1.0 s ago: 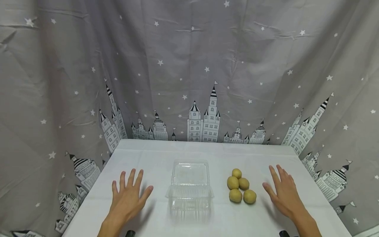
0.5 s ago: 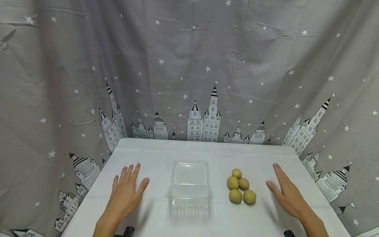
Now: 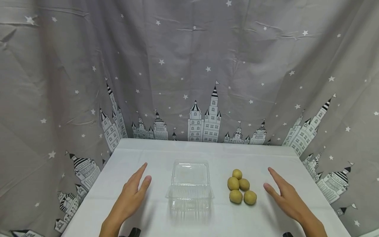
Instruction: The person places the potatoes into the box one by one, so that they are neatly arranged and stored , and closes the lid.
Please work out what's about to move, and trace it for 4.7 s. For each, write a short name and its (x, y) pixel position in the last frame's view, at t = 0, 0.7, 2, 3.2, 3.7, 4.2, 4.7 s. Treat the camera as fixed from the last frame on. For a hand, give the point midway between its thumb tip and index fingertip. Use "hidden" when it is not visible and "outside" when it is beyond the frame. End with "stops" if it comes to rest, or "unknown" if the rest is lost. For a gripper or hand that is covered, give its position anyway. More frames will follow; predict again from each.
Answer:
small yellow potato: (250, 197) (250, 197) (250, 197) (255, 199) (261, 195) (256, 193) (246, 188)
left hand: (142, 168) (158, 177) (169, 195) stops
right hand: (259, 175) (247, 187) (245, 195) (248, 197) (253, 194) (249, 191) (239, 187)

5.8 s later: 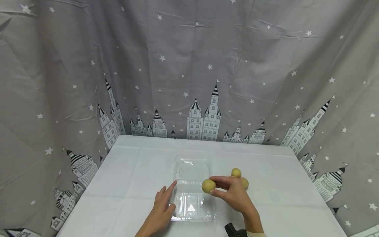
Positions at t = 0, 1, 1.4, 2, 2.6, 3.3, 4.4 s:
small yellow potato: (208, 186) (187, 189) (183, 193) (181, 198) (181, 204) stops
right hand: (202, 185) (180, 187) (177, 192) (174, 196) (174, 202) (173, 202) (200, 187)

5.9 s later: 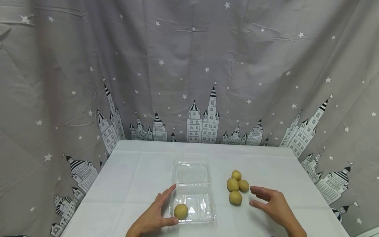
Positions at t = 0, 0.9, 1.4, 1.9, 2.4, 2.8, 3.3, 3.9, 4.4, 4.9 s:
small yellow potato: (236, 198) (236, 198) (235, 197) (235, 198) (236, 199) (236, 196) (229, 191) (221, 187) (211, 185) (202, 186)
right hand: (242, 194) (234, 196) (230, 196) (229, 196) (230, 197) (231, 195) (224, 191) (215, 187) (207, 183) (197, 184)

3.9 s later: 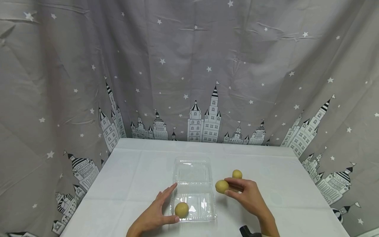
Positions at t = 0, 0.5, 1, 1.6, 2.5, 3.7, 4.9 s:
small yellow potato: (222, 186) (213, 184) (203, 185) (193, 189) (185, 195) (181, 198) (182, 198)
right hand: (217, 186) (208, 183) (198, 183) (188, 187) (178, 192) (176, 195) (212, 190)

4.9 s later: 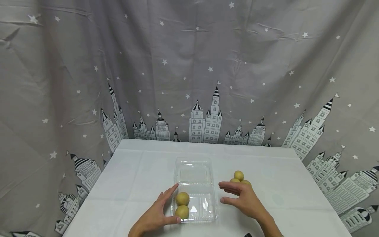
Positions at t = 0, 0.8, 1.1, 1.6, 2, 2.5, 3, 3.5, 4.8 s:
small yellow potato: (247, 183) (247, 183) (247, 183) (247, 183) (247, 183) (247, 185) (250, 187) (251, 189) (227, 191)
right hand: (213, 191) (241, 191) (245, 189) (246, 185) (241, 183) (239, 183) (243, 186) (245, 187) (221, 190)

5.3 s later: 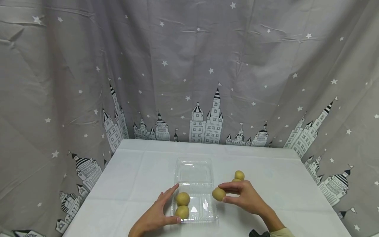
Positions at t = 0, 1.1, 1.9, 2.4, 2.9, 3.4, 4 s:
small yellow potato: (219, 194) (207, 200) (199, 207) (196, 212) stops
right hand: (213, 193) (200, 198) (191, 206) (188, 210) (187, 212) (188, 211) (204, 196)

